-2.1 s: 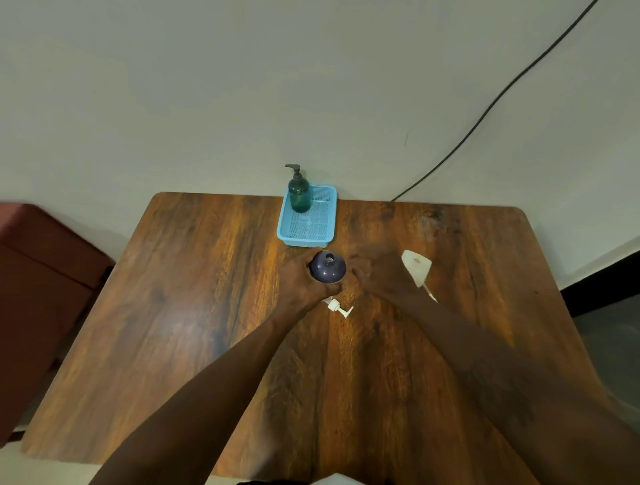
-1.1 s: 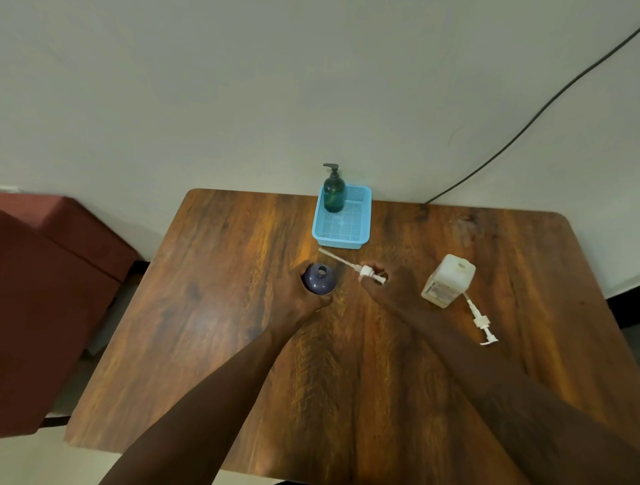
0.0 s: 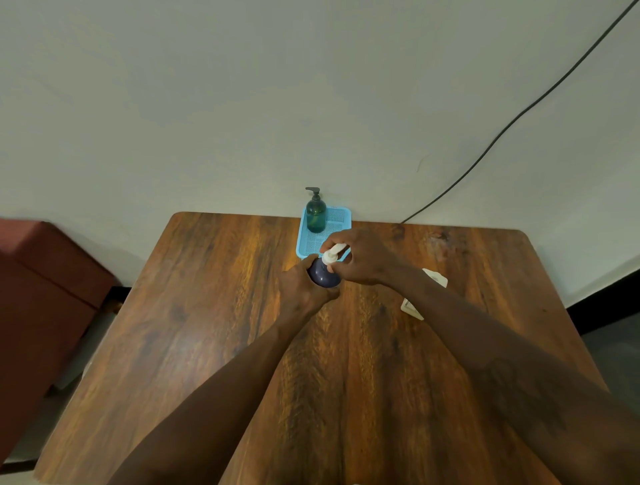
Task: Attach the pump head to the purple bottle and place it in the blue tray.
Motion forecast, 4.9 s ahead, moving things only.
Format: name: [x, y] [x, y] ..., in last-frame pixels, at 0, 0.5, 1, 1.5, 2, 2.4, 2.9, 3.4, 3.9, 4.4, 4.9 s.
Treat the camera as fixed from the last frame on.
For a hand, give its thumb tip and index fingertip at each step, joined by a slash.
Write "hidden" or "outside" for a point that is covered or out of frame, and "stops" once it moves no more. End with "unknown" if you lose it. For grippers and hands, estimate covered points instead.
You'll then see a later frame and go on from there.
purple bottle: [324, 274] [331, 269] [331, 258] [332, 255] [328, 252] [321, 248] [314, 238] [311, 214] [309, 224] [310, 232] [308, 233]
short white pump head: [330, 257] [338, 253] [337, 241] [335, 237] [333, 234] [330, 231] [319, 219] [315, 198] [313, 210] [313, 219] [314, 221]
left hand: [341, 290]/[320, 260] [351, 283]/[328, 252] [355, 270]/[329, 242] [352, 269]/[328, 239] [350, 263]/[324, 235] [344, 251]/[320, 230] [336, 242]/[314, 222] [325, 227]/[311, 205] [322, 231]/[311, 218] [319, 239]/[310, 224] [318, 240]/[309, 224]
right hand: [331, 265]/[326, 253] [336, 264]/[333, 246] [330, 250]/[338, 215] [327, 242]/[339, 207] [327, 244]/[329, 216] [319, 238]/[330, 216] [312, 231]/[321, 215] [311, 205]/[317, 193] [310, 216]/[315, 205] [310, 224]/[314, 215] [309, 231]/[315, 218]

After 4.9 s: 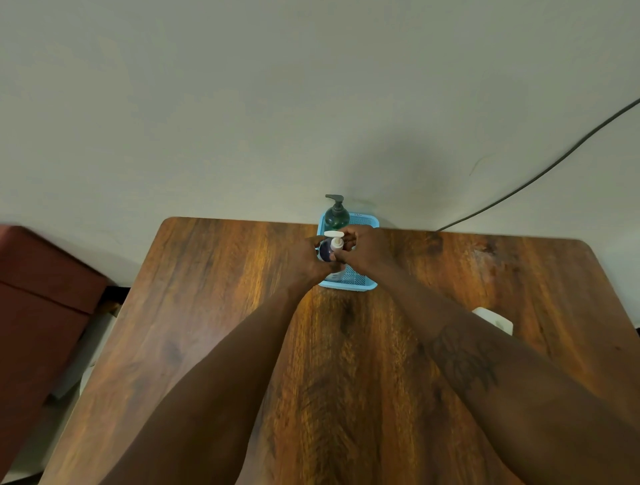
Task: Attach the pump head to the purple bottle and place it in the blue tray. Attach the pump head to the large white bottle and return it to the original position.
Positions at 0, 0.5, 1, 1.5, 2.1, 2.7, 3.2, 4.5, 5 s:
large white bottle: [493, 322] [493, 322] [493, 322] [496, 339] [496, 341] [458, 312] [422, 291] [470, 313] [479, 321]
long white pump head: hidden hidden [522, 383] [522, 383] [521, 380] [547, 338] [538, 310] [516, 281] [519, 272]
left hand: [343, 267]/[330, 243] [373, 250]/[357, 219] [481, 316]/[463, 279] [512, 356]/[493, 298] [505, 363]/[487, 315] [467, 335]/[443, 288] [436, 311]/[406, 272] [492, 326]/[460, 279] [481, 322]/[470, 296]
right hand: [332, 254]/[338, 236] [363, 246]/[376, 215] [484, 275]/[491, 256] [513, 339]/[514, 340] [502, 383]/[516, 375] [532, 321]/[534, 332] [527, 312]/[526, 301] [485, 295]/[497, 261] [506, 299]/[495, 256]

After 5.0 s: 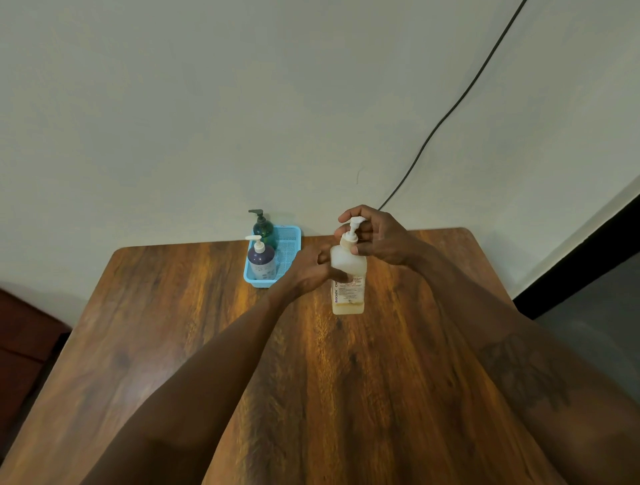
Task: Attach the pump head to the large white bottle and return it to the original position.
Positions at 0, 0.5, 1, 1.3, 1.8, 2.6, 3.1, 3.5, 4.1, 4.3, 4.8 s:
large white bottle: [348, 279] [343, 266] [350, 258] [345, 255] [342, 252] [349, 258] [343, 242] [345, 242] [345, 242] [347, 247] [349, 246]
long white pump head: [351, 233] [353, 225] [360, 212] [352, 211] [346, 208] [346, 212] [349, 198] [352, 198] [351, 199] [356, 202] [357, 202]
left hand: [347, 278]/[341, 262] [354, 262]/[344, 238] [362, 255]/[348, 231] [358, 253]/[342, 228] [353, 249]/[338, 224] [354, 252]/[344, 230] [356, 239]/[340, 214] [358, 240]/[342, 213] [357, 241]/[343, 214] [356, 245]/[346, 219] [358, 245]/[348, 218]
right hand: [353, 256]/[343, 227] [335, 238]/[350, 218] [332, 226]/[355, 202] [340, 223]/[361, 181] [343, 228]/[358, 182] [341, 232]/[345, 190] [344, 212]/[360, 176] [341, 212]/[359, 180] [346, 217]/[359, 181] [342, 217]/[356, 180] [339, 216]/[359, 183]

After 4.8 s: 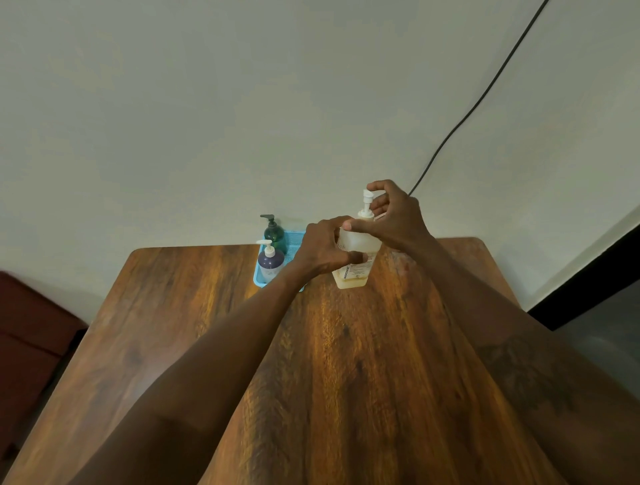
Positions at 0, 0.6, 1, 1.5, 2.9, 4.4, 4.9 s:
large white bottle: [357, 253] [355, 254] [356, 249] [354, 245] [353, 250] [354, 240] [352, 239]
long white pump head: [366, 209] [362, 208] [372, 203] [364, 202] [361, 203] [367, 189] [356, 188]
left hand: [366, 252]/[357, 225] [364, 251]/[351, 226] [369, 245]/[356, 219] [366, 243]/[349, 215] [363, 243]/[351, 217] [368, 234]/[353, 207] [364, 230]/[348, 206]
right hand: [349, 223]/[369, 191] [360, 226]/[354, 207] [350, 213]/[373, 203] [354, 219]/[374, 185] [366, 215]/[360, 185] [349, 199]/[367, 193] [354, 207]/[358, 187]

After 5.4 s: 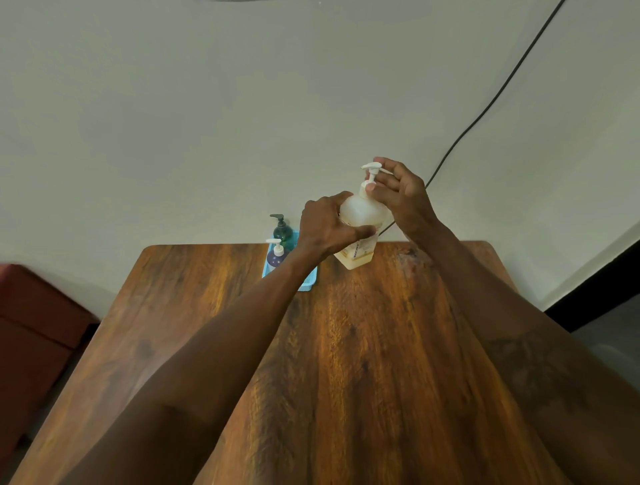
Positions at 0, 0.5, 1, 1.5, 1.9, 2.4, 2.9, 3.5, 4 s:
large white bottle: [360, 231] [359, 232] [374, 234] [381, 235] [384, 235] [395, 238] [418, 229] stops
long white pump head: [369, 183] [369, 184] [379, 188] [384, 189] [387, 188] [404, 199] [427, 203] [420, 210] [419, 209]
left hand: [376, 222]/[356, 199] [375, 226]/[359, 200] [383, 230]/[371, 207] [388, 228]/[377, 206] [391, 227]/[381, 203] [404, 236]/[395, 212] [426, 235]/[414, 215] [418, 237]/[405, 221] [414, 236]/[401, 222]
right hand: [367, 190]/[375, 170] [362, 202]/[377, 167] [365, 202]/[386, 184] [374, 200]/[396, 174] [382, 202]/[388, 176] [395, 211]/[407, 189] [421, 214]/[429, 201] [417, 218]/[421, 208] [415, 219]/[422, 207]

